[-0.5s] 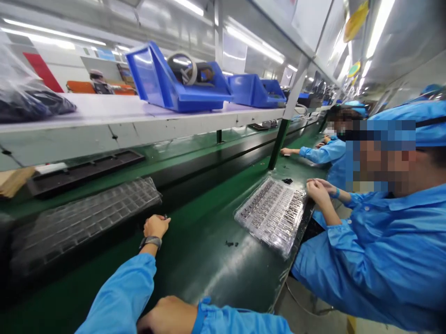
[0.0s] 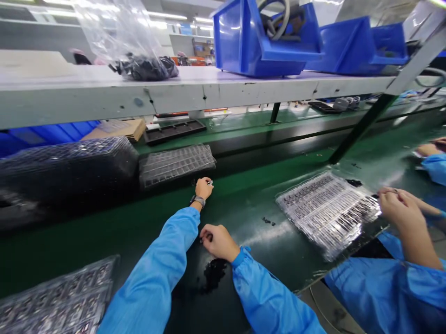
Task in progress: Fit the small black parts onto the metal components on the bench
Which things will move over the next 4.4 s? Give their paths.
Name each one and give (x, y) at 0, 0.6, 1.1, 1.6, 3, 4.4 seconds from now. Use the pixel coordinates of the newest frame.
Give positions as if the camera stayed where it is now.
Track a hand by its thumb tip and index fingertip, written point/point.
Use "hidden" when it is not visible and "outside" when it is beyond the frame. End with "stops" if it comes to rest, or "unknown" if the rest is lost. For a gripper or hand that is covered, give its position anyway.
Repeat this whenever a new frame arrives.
small silver metal component: (210, 183) (183, 237) (173, 249) (174, 247) (180, 244) hidden
left hand: (212, 187)/(211, 181) (194, 239)/(195, 227) (194, 246)/(195, 236) (195, 248)/(197, 237) (197, 249)/(200, 238) outside/(98, 322)
right hand: (206, 241)/(200, 240) (204, 232)/(206, 230) (195, 240)/(200, 237) (194, 241)/(201, 238) (192, 241)/(199, 244) (208, 236)/(212, 238)

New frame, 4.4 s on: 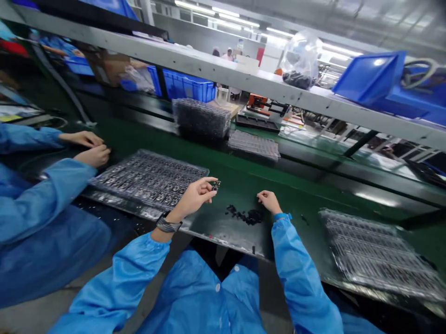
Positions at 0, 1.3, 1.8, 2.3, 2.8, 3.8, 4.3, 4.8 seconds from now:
small silver metal component: (215, 185) (155, 179) hidden hidden hidden hidden hidden hidden
small black part: hidden hidden hidden hidden hidden (262, 207) (251, 191) (247, 187)
left hand: (218, 192)/(219, 181) (165, 178)/(156, 182) (246, 182)/(245, 185) (243, 188)/(243, 190) (244, 189)/(242, 191) (252, 199)/(252, 202) (248, 191)/(249, 194) (247, 189)/(246, 191)
right hand: (259, 195)/(260, 197) (259, 193)/(260, 197) (255, 198)/(256, 200) (261, 215)/(262, 215) (264, 209)/(267, 211) (264, 206)/(263, 207) (251, 193)/(251, 192) (249, 189)/(248, 187)

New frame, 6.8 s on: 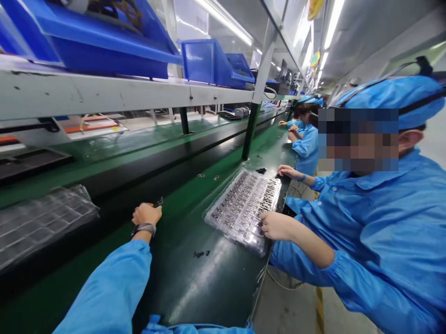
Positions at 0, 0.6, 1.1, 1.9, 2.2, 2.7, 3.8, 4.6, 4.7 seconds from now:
small silver metal component: (160, 201) (155, 203) (73, 237) outside outside outside outside outside outside
left hand: (161, 206)/(154, 206) (157, 205)/(151, 205) (67, 250)/(70, 240) outside outside outside outside outside outside
right hand: (261, 225)/(267, 222) (234, 193)/(240, 194) unknown

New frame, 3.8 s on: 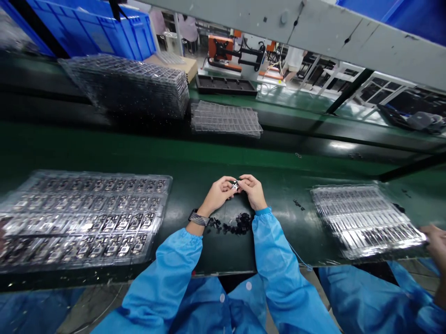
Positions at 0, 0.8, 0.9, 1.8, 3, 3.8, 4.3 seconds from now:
small silver metal component: (235, 185) (236, 184) (236, 183) (106, 219) hidden hidden hidden
left hand: (238, 190)/(236, 183) (237, 188)/(236, 181) (237, 189)/(236, 181) (121, 217)/(108, 214) (152, 203)/(144, 205) (221, 179)/(218, 182) (221, 179)/(218, 181)
right hand: (238, 182)/(240, 179) (241, 180)/(240, 186) (242, 179)/(240, 186) (243, 182)/(241, 185) (242, 183)/(241, 186) (226, 222)/(227, 219) (228, 219)/(230, 218)

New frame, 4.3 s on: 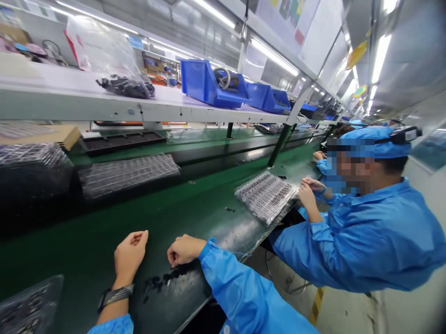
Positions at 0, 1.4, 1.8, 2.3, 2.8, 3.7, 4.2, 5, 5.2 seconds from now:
small silver metal component: (192, 182) (192, 182) (192, 182) (178, 182) (173, 182) (149, 221) (153, 223) stops
left hand: (148, 232)/(146, 236) (151, 229)/(149, 236) (161, 209)/(158, 214) (179, 187)/(170, 188) (168, 190)/(163, 189) (165, 229)/(163, 223) (171, 228)/(164, 228) stops
right hand: (172, 267)/(173, 264) (164, 218)/(168, 217) (165, 223)/(167, 221) (168, 228)/(169, 223) (170, 223)/(169, 222) (170, 228)/(172, 226) (170, 226)/(172, 224) (167, 225)/(172, 225) (167, 224)/(171, 225)

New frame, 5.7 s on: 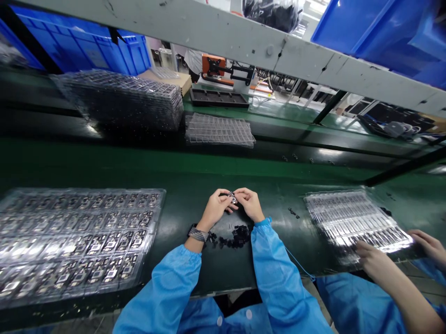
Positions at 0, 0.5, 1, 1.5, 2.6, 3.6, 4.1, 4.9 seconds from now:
small silver metal component: (233, 199) (232, 199) (233, 198) (232, 197) (20, 288) hidden hidden hidden
left hand: (235, 197)/(230, 195) (234, 198)/(231, 194) (235, 198)/(235, 194) (234, 197)/(233, 192) (56, 269)/(37, 280) (28, 264)/(9, 282) (223, 196)/(220, 201) (226, 190)/(220, 191)
right hand: (234, 195)/(234, 195) (234, 197)/(234, 195) (236, 195)/(235, 198) (235, 196)/(235, 201) (228, 217)/(232, 214) (228, 210)/(232, 207) (233, 205)/(232, 203) (232, 201)/(233, 199)

